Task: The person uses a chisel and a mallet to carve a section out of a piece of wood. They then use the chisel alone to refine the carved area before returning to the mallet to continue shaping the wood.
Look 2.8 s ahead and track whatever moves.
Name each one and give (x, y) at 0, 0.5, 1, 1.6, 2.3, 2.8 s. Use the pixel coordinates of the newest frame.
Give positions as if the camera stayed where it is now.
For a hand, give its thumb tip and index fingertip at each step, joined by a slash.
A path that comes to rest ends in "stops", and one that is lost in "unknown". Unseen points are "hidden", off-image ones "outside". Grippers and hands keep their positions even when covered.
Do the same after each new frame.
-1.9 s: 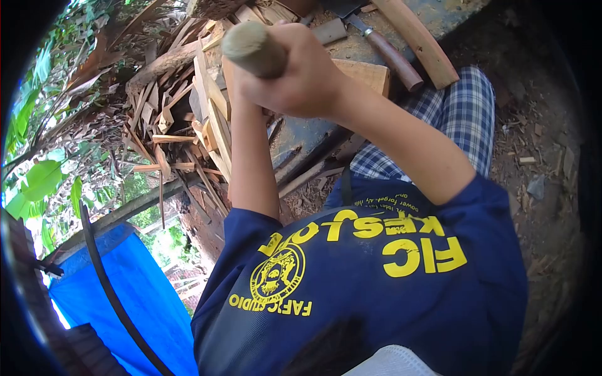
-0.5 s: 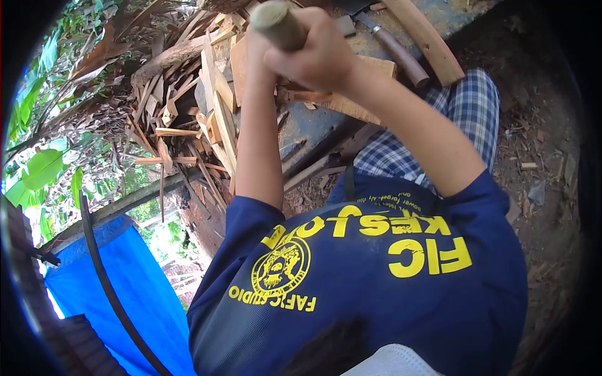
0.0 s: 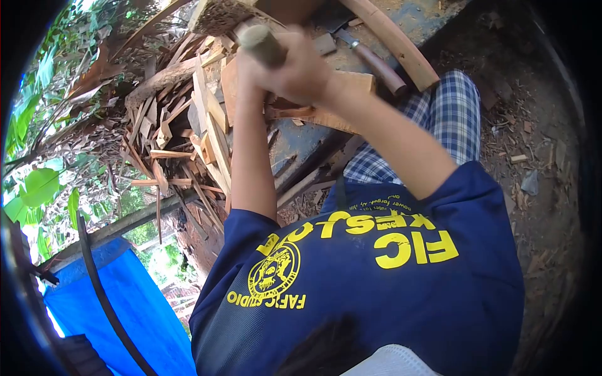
metal file with pale handle: (264, 49) (264, 43) (266, 57) (280, 46) (356, 25) (184, 121)
notched wooden block: (287, 103) (285, 105) (279, 111) (289, 100) (289, 82) (270, 87)
left hand: (283, 37)/(281, 44) (283, 36)/(281, 43) (286, 34)/(286, 40) (283, 38)/(284, 47) (297, 34)/(296, 45) (276, 98)/(248, 93)
right hand: (243, 68)/(243, 58) (245, 64)/(249, 58) (243, 80)/(253, 74) (258, 67)/(267, 66) outside (383, 85)/(387, 64)

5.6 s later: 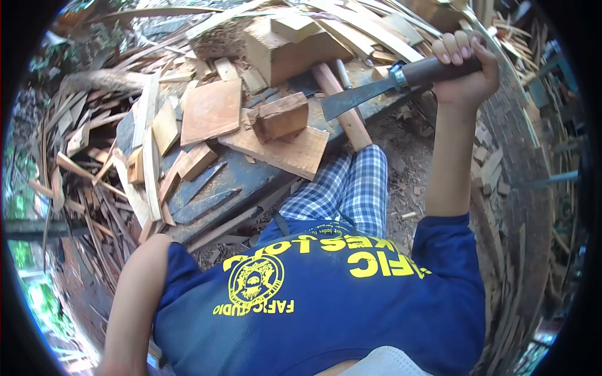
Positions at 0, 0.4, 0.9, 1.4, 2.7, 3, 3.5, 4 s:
chisel with dark wooden handle: (404, 76) (326, 79) (302, 80) (288, 83) (248, 100) (259, 122) (251, 83) (258, 87)
notched wooden block: (279, 118) (267, 124) (270, 122) (269, 121) (279, 119) stops
right hand: (476, 48)/(476, 44) (382, 30)/(374, 17) (323, 28)/(316, 19) (294, 27)/(281, 20) (218, 48)/(223, 43) (229, 93)/(233, 67) (345, 139)/(360, 114) (349, 125)/(347, 127)

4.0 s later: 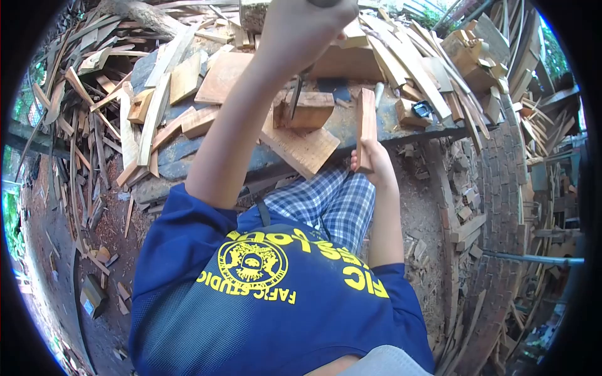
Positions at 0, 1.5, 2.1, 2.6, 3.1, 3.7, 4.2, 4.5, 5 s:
chisel with dark wooden handle: (303, 71) (321, 15) (323, 12) (317, 13) (323, 15) (325, 17) (316, 16) (329, 20) (311, 31)
curved wooden stick mallet: (367, 130) (406, 17) outside (411, 22) (432, 4) hidden hidden (409, 31) (539, 45)
left hand: outside/(337, 4) (358, 19)/(345, 20) (357, 17)/(345, 23) (347, 13)/(341, 21) (357, 26)/(344, 27) (357, 24)/(346, 24) (345, 19)/(338, 22) (358, 39)/(348, 34) (345, 35)/(334, 32)
right hand: (363, 140)/(359, 142) (441, 37)/(439, 46) outside (441, 42)/(436, 37) (459, 20)/(454, 7) unknown

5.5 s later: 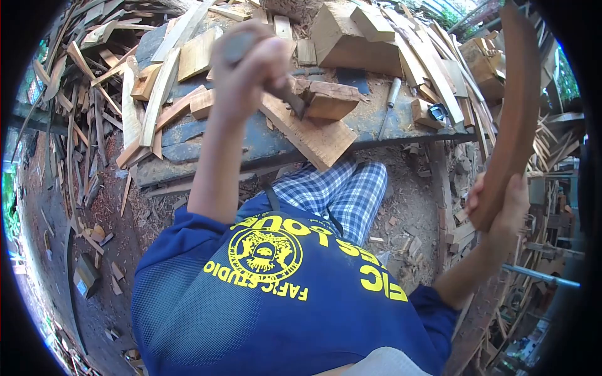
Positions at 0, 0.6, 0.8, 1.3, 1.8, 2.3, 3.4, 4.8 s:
chisel with dark wooden handle: (273, 85) (247, 137) (276, 132) (305, 100) (328, 95) (339, 85) (337, 90) (360, 41)
curved wooden stick mallet: (517, 118) (390, 185) (375, 188) (365, 196) (366, 198) (365, 196) (364, 196) (484, 60)
left hand: (272, 46)/(273, 58) (223, 106)/(223, 114) (234, 107)/(236, 112) (277, 56)/(282, 64) (318, 37)/(316, 48) (337, 25)/(333, 38) (339, 37)/(334, 53) (388, 44)/(375, 44)
right hand: (517, 174)/(496, 161) (389, 202)/(381, 200) (372, 206)/(365, 204) (364, 211)/(358, 211) (369, 209)/(359, 210) (368, 207)/(359, 210) (367, 207)/(358, 209) (510, 97)/(498, 56)

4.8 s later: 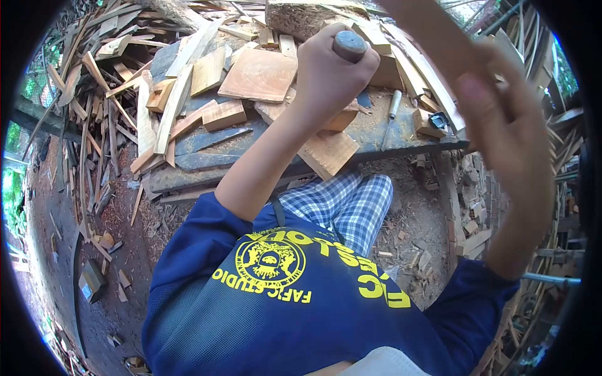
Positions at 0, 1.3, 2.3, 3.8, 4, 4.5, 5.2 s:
chisel with dark wooden handle: (346, 52) (365, 84) (313, 151) (311, 93) (311, 114) (267, 126) (301, 142)
curved wooden stick mallet: (447, 47) (495, 13) (400, 197) (372, 212) stops
notched wooden block: (340, 117) (340, 117) (340, 117) (331, 94) (333, 104) (336, 114) (325, 123)
left hand: (371, 52)/(359, 53) (380, 84)/(371, 82) (318, 156)/(300, 116) (309, 104)/(309, 89) (312, 123)/(312, 107) (295, 116)/(288, 117) (314, 145)/(294, 116)
right hand: (472, 73)/(463, 43) (499, 23)/(480, 35) (399, 226)/(392, 222) (375, 226)/(367, 229) stops

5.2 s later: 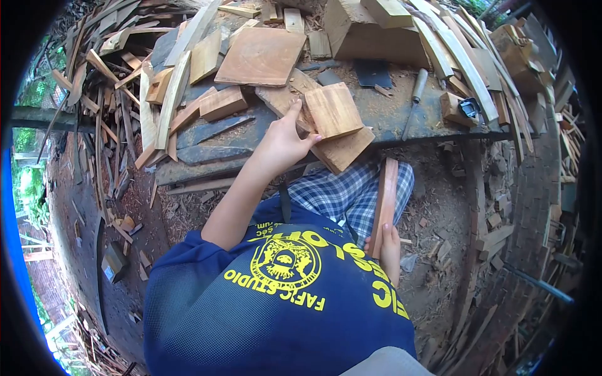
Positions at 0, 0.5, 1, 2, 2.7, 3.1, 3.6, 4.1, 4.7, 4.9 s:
chisel with dark wooden handle: (303, 134) (289, 100) (264, 95) (304, 46) (305, 40) (307, 41) (304, 41) (304, 41) (322, 42) (337, 44)
left hand: (318, 138)/(295, 103) (306, 110)/(294, 89) (266, 43)/(245, 61) (332, 22)/(328, 34) (337, 22)/(331, 33) (337, 24)/(333, 32) (333, 24)/(329, 35) (334, 24)/(329, 37) (355, 30)/(346, 41) (369, 38)/(357, 43)

